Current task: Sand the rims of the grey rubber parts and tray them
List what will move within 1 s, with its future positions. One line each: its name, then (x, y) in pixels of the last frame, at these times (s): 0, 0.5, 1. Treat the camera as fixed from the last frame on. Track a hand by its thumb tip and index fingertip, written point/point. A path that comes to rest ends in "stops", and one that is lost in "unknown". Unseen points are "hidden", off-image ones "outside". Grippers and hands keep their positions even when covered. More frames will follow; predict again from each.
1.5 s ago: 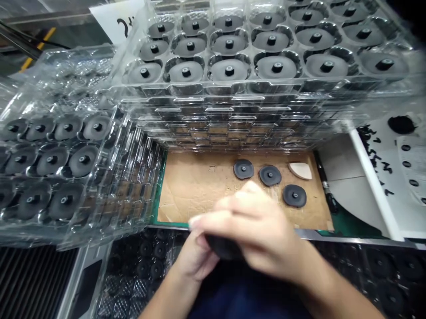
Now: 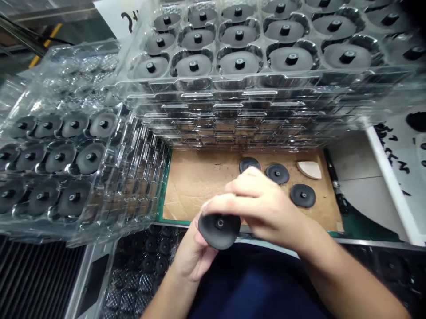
grey rubber disc part: (220, 224) (214, 226) (229, 253)
cream wedge-shaped sanding pad: (207, 206) (247, 197) hidden
left hand: (206, 232)/(217, 202) (195, 235)/(218, 200) (220, 221)/(246, 232)
right hand: (230, 204)/(208, 208) (249, 202)/(238, 194) (232, 234)/(209, 250)

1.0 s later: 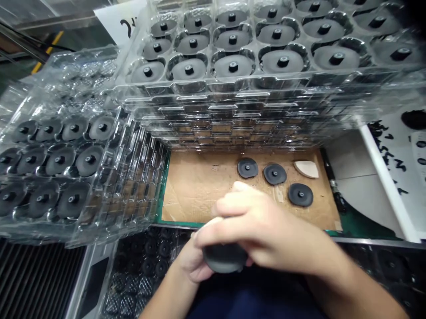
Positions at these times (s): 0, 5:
grey rubber disc part: (225, 252) (413, 173)
left hand: (216, 220)/(242, 231) (243, 191)/(262, 187)
right hand: (227, 233)/(204, 248) (413, 177)/outside

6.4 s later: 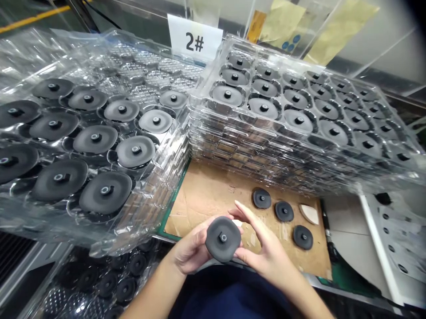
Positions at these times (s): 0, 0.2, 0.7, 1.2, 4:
grey rubber disc part: (223, 238) (225, 241) (242, 239) (273, 240) (384, 285)
left hand: (207, 233)/(232, 219) (209, 239)/(236, 220) (233, 253)/(241, 218) (263, 240)/(271, 223) (296, 296)/(278, 279)
right hand: (230, 249)/(235, 204) (233, 248)/(236, 206) (259, 248)/(256, 218) (272, 262)/(273, 220) (384, 279)/(395, 278)

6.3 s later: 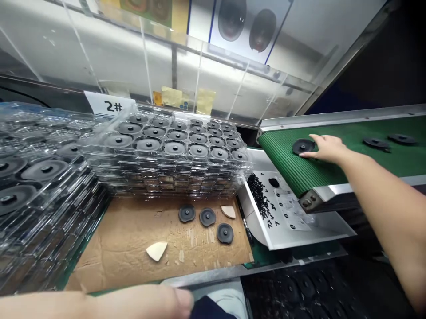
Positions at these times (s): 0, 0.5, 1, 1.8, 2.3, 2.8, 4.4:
cream wedge-shaped sanding pad: (157, 251) (157, 251) (157, 251) (157, 251) (152, 253) (130, 236) (161, 243)
grey rubber disc part: (304, 147) (304, 147) (301, 139) (129, 262) (120, 254) (128, 251) (160, 248)
right hand: (303, 141)/(312, 145) (296, 149)/(307, 151) (285, 158)/(295, 140) (148, 265)/(152, 236) (152, 255)/(152, 246) (134, 243)/(115, 239) (164, 235)/(152, 235)

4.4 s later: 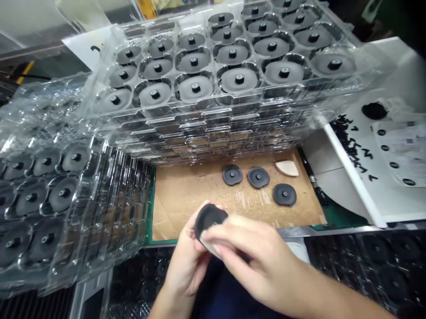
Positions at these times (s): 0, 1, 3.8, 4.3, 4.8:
cream wedge-shaped sanding pad: (212, 245) hidden hidden (208, 200) (206, 206)
grey rubber disc part: (212, 226) (223, 260) hidden (207, 223) (199, 220)
left hand: (216, 231)/(212, 203) (206, 255)/(213, 211) unknown
right hand: (214, 232)/(198, 232) (218, 231)/(198, 239) (225, 236)/(206, 244) (216, 208)/(202, 209) (209, 212)/(199, 202)

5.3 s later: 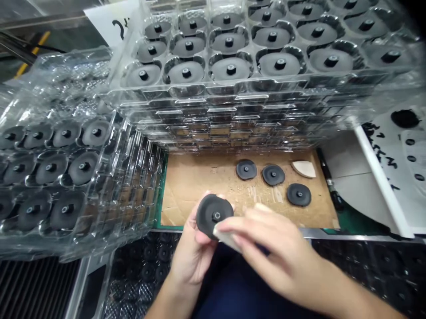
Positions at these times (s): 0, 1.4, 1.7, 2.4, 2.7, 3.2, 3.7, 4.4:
cream wedge-shaped sanding pad: (227, 237) (232, 233) (242, 229) (215, 207) (228, 209) (245, 211) (231, 214) (208, 219)
grey rubber disc part: (215, 216) (224, 210) (228, 213) (234, 225) (224, 217) (236, 231) (234, 239) (219, 209)
left hand: (213, 227)/(214, 194) (228, 216)/(225, 193) (229, 220)/(224, 191) (226, 227)/(236, 203) (208, 227)/(223, 196) (243, 232)/(239, 207) (240, 228)/(237, 205) (214, 215)/(215, 191)
right hand: (231, 229)/(214, 226) (234, 226)/(214, 218) (248, 232)/(228, 230) (242, 202)/(220, 207) (241, 214)/(234, 217) (253, 209)/(228, 219) (244, 214)/(214, 223) (227, 221)/(207, 212)

